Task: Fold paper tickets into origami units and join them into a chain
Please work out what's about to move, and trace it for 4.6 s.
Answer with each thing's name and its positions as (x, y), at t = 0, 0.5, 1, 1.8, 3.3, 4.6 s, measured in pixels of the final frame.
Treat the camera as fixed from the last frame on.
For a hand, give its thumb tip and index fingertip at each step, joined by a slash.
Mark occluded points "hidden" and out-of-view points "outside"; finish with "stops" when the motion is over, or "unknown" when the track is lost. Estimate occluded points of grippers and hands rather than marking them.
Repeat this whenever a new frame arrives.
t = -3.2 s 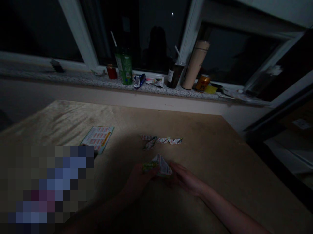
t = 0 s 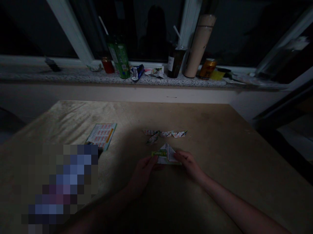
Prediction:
folded green and white paper ticket: (166, 155) (167, 156) (168, 158) (167, 163) stops
left hand: (159, 156)/(163, 159) (160, 155)/(165, 160) (154, 153)/(163, 158) (156, 159)/(163, 163) (161, 166)/(164, 167) (160, 165)/(164, 165)
right hand: (174, 154)/(175, 163) (171, 157)/(169, 160) (168, 159)/(165, 162) (168, 163)/(167, 166) (167, 165)/(166, 167) (172, 159)/(168, 163)

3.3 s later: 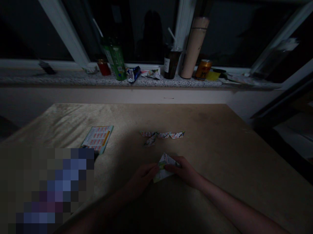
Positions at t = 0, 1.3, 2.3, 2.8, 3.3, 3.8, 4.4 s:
folded green and white paper ticket: (165, 167) (167, 165) (162, 161) (159, 158) stops
left hand: (158, 168)/(162, 169) (157, 167)/(162, 167) (153, 162)/(157, 164) (151, 156)/(155, 147) (158, 168)/(161, 158) (161, 170)/(163, 162) (157, 164)/(157, 151)
right hand: (165, 167)/(163, 170) (169, 161)/(166, 165) (170, 157)/(171, 169) (166, 167)/(166, 161) (167, 168)/(167, 162) (168, 168)/(169, 165) (167, 165)/(168, 154)

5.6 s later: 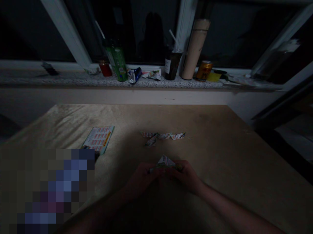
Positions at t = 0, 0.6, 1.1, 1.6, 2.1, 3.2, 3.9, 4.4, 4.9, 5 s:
folded green and white paper ticket: (165, 164) (171, 164) (171, 162) (166, 162) (163, 161) (160, 162) (157, 161) (157, 163) stops
left hand: (163, 169)/(163, 180) (163, 168)/(164, 180) (161, 165)/(163, 179) (162, 167)/(163, 182) (158, 161)/(161, 180) (161, 166)/(161, 173) (160, 165)/(161, 170) (160, 165)/(161, 172) (160, 168)/(159, 176) (160, 168)/(160, 176)
right hand: (166, 170)/(169, 178) (167, 168)/(173, 175) (169, 164)/(172, 176) (167, 165)/(171, 178) (169, 163)/(170, 179) (173, 161)/(170, 175) (173, 164)/(172, 161) (169, 168)/(167, 168) (166, 172)/(171, 182) (166, 171)/(171, 182)

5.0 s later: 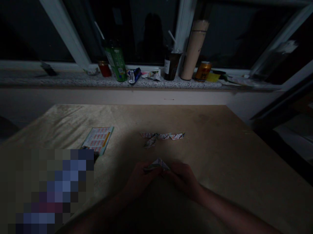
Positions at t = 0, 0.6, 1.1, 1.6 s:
folded green and white paper ticket: (159, 164) (159, 163) (156, 158) (155, 157)
left hand: (160, 168)/(160, 176) (159, 163)/(160, 180) (156, 159)/(158, 176) (156, 158)/(158, 173)
right hand: (166, 172)/(171, 183) (169, 163)/(175, 178) (164, 171)/(173, 171) (167, 166)/(165, 155)

